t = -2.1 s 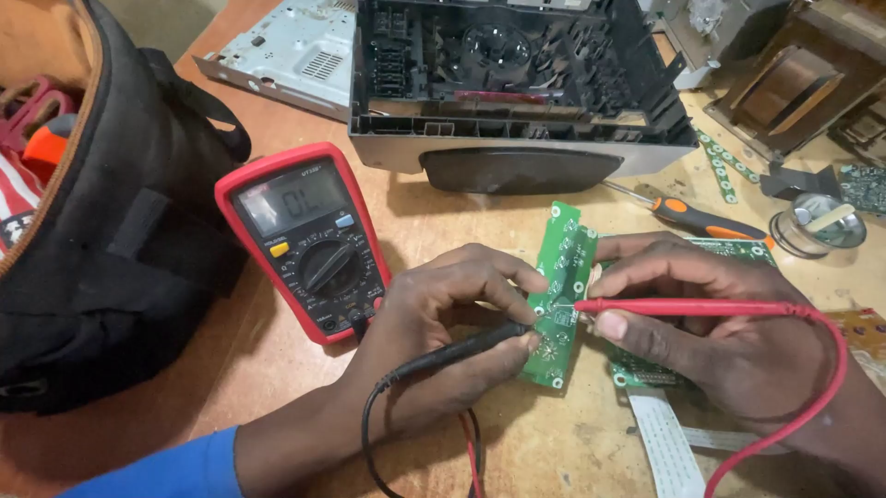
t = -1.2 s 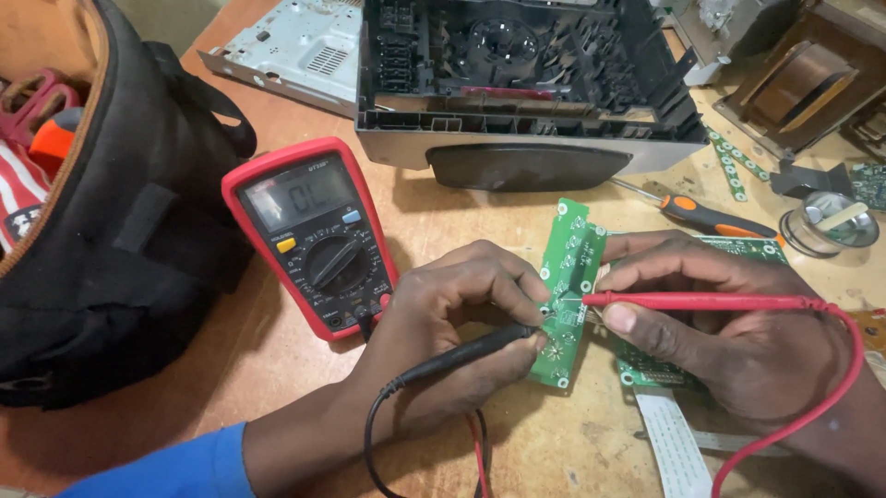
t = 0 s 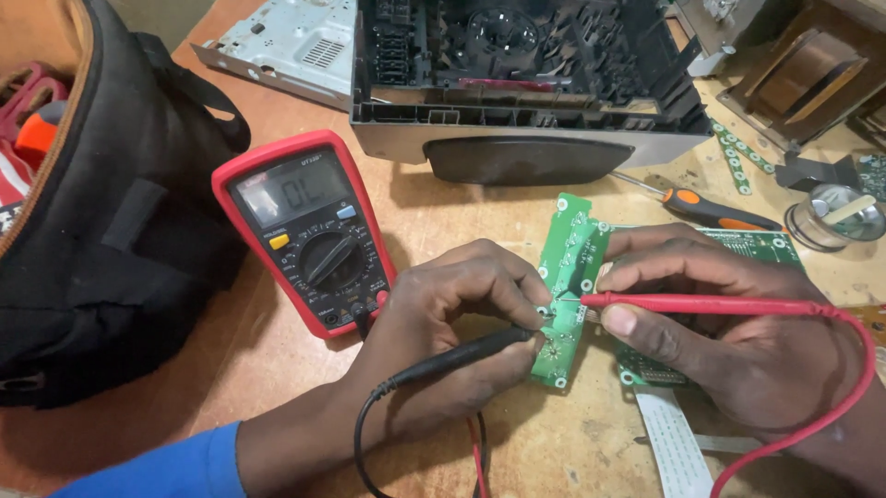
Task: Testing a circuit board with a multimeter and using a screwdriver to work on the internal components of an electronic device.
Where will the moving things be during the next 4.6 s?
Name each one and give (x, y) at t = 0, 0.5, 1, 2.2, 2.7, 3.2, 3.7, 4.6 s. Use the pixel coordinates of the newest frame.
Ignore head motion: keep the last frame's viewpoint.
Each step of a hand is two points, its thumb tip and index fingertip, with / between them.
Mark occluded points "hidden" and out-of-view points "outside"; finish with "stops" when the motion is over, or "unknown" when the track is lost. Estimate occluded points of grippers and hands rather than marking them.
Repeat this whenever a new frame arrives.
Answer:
narrow green circuit board: (568, 292) (567, 291) (565, 294) (563, 290) (561, 290) (562, 291) (562, 290) (704, 326)
black multimeter probe: (460, 357) (458, 351) (452, 341) (440, 335) (442, 333) (443, 332) (445, 333) (468, 414)
left hand: (541, 342)/(531, 340) (544, 339)/(530, 332) (539, 337)/(530, 330) (539, 330)/(522, 323) (541, 330)/(525, 323) (538, 332)/(529, 321) (538, 331)/(531, 323) (586, 437)/(583, 416)
right hand: (616, 320)/(604, 288) (614, 319)/(602, 287) (610, 320)/(597, 289) (607, 326)/(599, 294) (607, 321)/(600, 291) (605, 322)/(598, 290) (611, 320)/(598, 290) (755, 287)/(706, 294)

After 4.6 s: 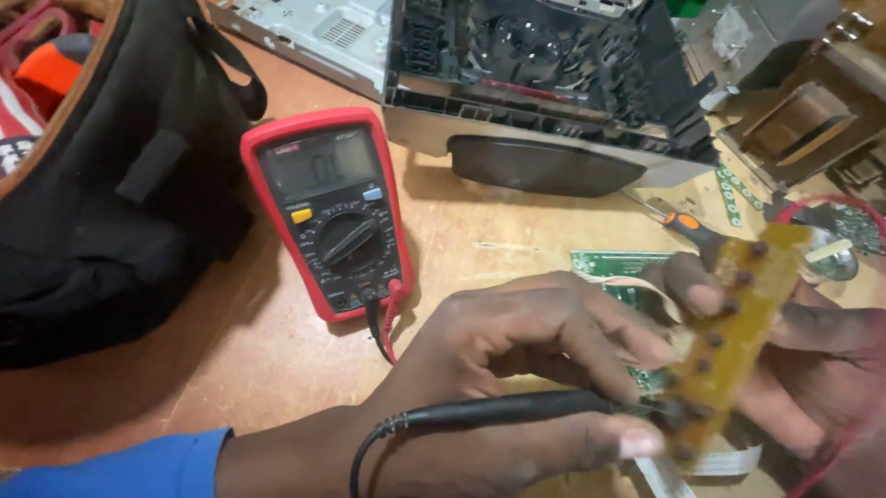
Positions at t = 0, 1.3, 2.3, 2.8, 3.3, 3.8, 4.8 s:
narrow green circuit board: (734, 343) (599, 315) (578, 296) (584, 302) (589, 297) (604, 294) (605, 292)
black multimeter probe: (512, 408) (463, 339) (455, 311) (459, 312) (447, 307) (484, 339) (485, 331)
red multimeter probe: hidden (754, 328) (735, 312) stops
left hand: (639, 438)/(631, 419) (572, 355)/(546, 337) (561, 329)/(533, 316) (565, 334)/(538, 321) (553, 312)/(530, 294) (582, 345)/(566, 325) (580, 342)/(555, 317)
right hand: (770, 311)/(716, 315) (717, 287)/(639, 283) (655, 315)/(647, 289) (634, 317)/(619, 301) (639, 309)/(627, 304) (646, 308)/(636, 303) (646, 311)/(636, 298)

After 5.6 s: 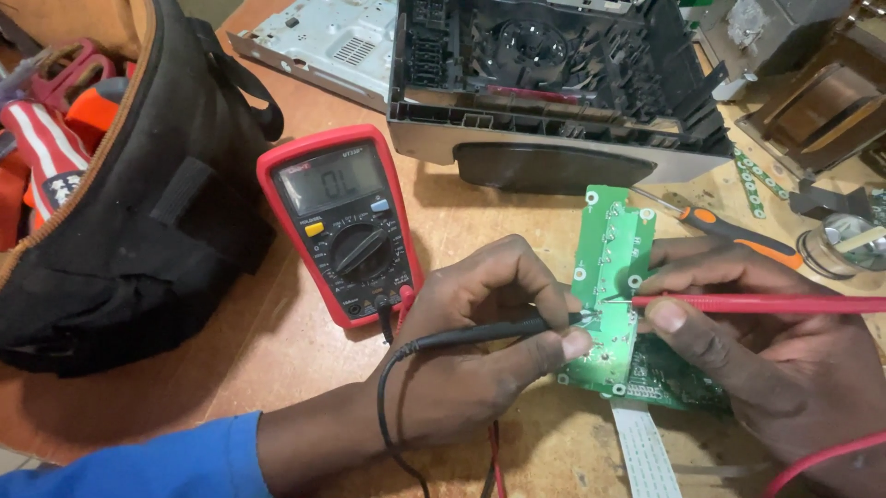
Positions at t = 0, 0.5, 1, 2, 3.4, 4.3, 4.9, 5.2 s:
narrow green circuit board: (608, 290) (606, 292) (602, 295) (593, 296) (591, 298) stops
black multimeter probe: (486, 332) (485, 332) (484, 327) (480, 328) (485, 323) (485, 309) stops
red multimeter probe: (757, 304) (757, 306) (752, 312) (740, 341) (705, 327) (726, 311) stops
left hand: (586, 340)/(558, 324) (581, 341)/(556, 332) (580, 336)/(548, 341) (573, 334)/(539, 355) (573, 336)/(535, 352) (578, 328)/(543, 330) stops
right hand: (662, 312)/(645, 295) (655, 314)/(642, 298) (650, 317)/(638, 299) (640, 337)/(625, 311) (636, 327)/(629, 310) (673, 313)/(656, 287) (658, 309)/(653, 288) (654, 310)/(648, 284)

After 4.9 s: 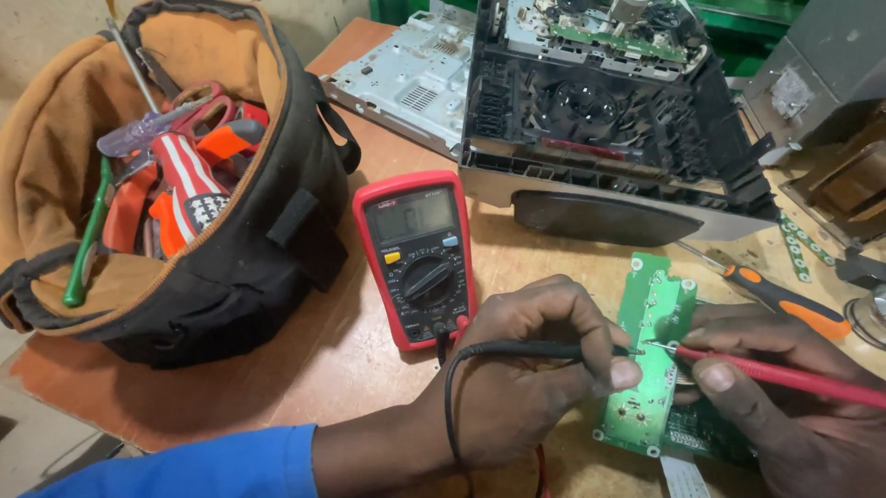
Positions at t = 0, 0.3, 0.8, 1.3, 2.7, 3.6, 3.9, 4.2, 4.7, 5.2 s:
narrow green circuit board: (647, 354) (645, 355) (644, 355) (642, 357) (641, 362) (640, 364) (640, 364) (643, 362) (636, 371) (637, 368)
left hand: (636, 375)/(598, 371) (633, 375)/(599, 372) (634, 370)/(596, 368) (631, 365)/(595, 368) (633, 369)/(592, 375) (631, 370)/(592, 375) (631, 372)/(591, 371) (635, 370)/(593, 362) (631, 361)/(594, 352) (631, 357)/(594, 349)
right hand: (708, 365)/(702, 345) (704, 366)/(697, 340) (697, 361)/(694, 343) (693, 371)/(686, 353) (690, 373)/(681, 351) (692, 376)/(679, 353) (686, 377)/(678, 351) (701, 367)/(696, 346) (708, 360)/(708, 333) (699, 356)/(702, 330)

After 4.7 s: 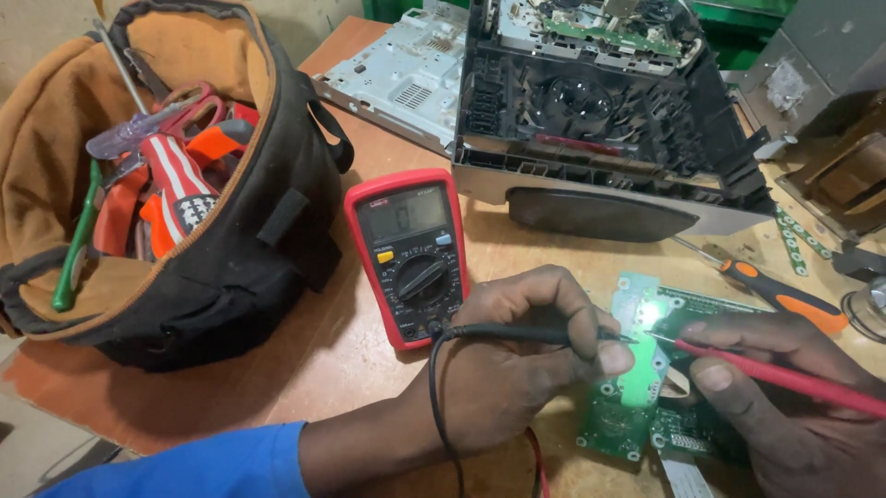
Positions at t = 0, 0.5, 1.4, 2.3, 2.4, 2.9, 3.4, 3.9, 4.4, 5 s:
black multimeter probe: (529, 333) (527, 335) (530, 344) (527, 352) (527, 352) (528, 356) stops
left hand: (623, 359)/(587, 350) (623, 355)/(586, 347) (626, 361)/(589, 369) (622, 362)/(590, 378) (622, 366)/(590, 378) (622, 368)/(586, 382) (623, 369)/(590, 385) stops
right hand: (703, 356)/(703, 329) (694, 352)/(696, 327) (697, 353)/(695, 332) (682, 357)/(675, 337) (679, 356)/(674, 339) (679, 362)/(676, 343) (676, 370)/(671, 344) (689, 366)/(683, 340) (681, 365)/(675, 339) (684, 368)/(674, 342)

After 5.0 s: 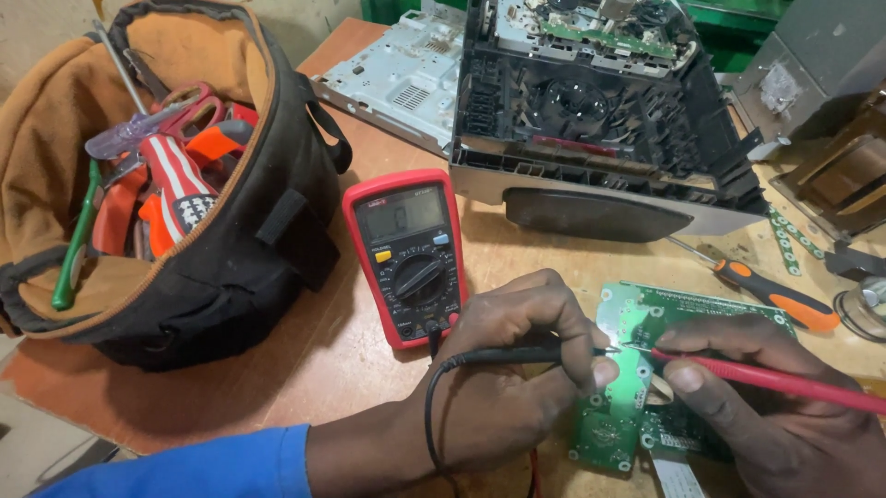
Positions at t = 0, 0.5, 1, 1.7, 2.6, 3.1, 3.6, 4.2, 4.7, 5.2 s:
black multimeter probe: (522, 356) (521, 356) (520, 357) (520, 355) (527, 340) stops
red multimeter probe: (768, 379) (768, 379) (767, 378) (768, 379) (779, 366) stops
left hand: (612, 365)/(582, 383) (608, 364)/(576, 380) (611, 368)/(575, 383) (610, 365)/(576, 378) (625, 358)/(585, 347) (625, 361)/(585, 346) (626, 353)/(579, 342) stops
right hand: (677, 364)/(667, 339) (672, 364)/(667, 339) (672, 364)/(669, 339) (673, 369)/(667, 339) (700, 351)/(700, 327) (693, 344)/(690, 328) stops

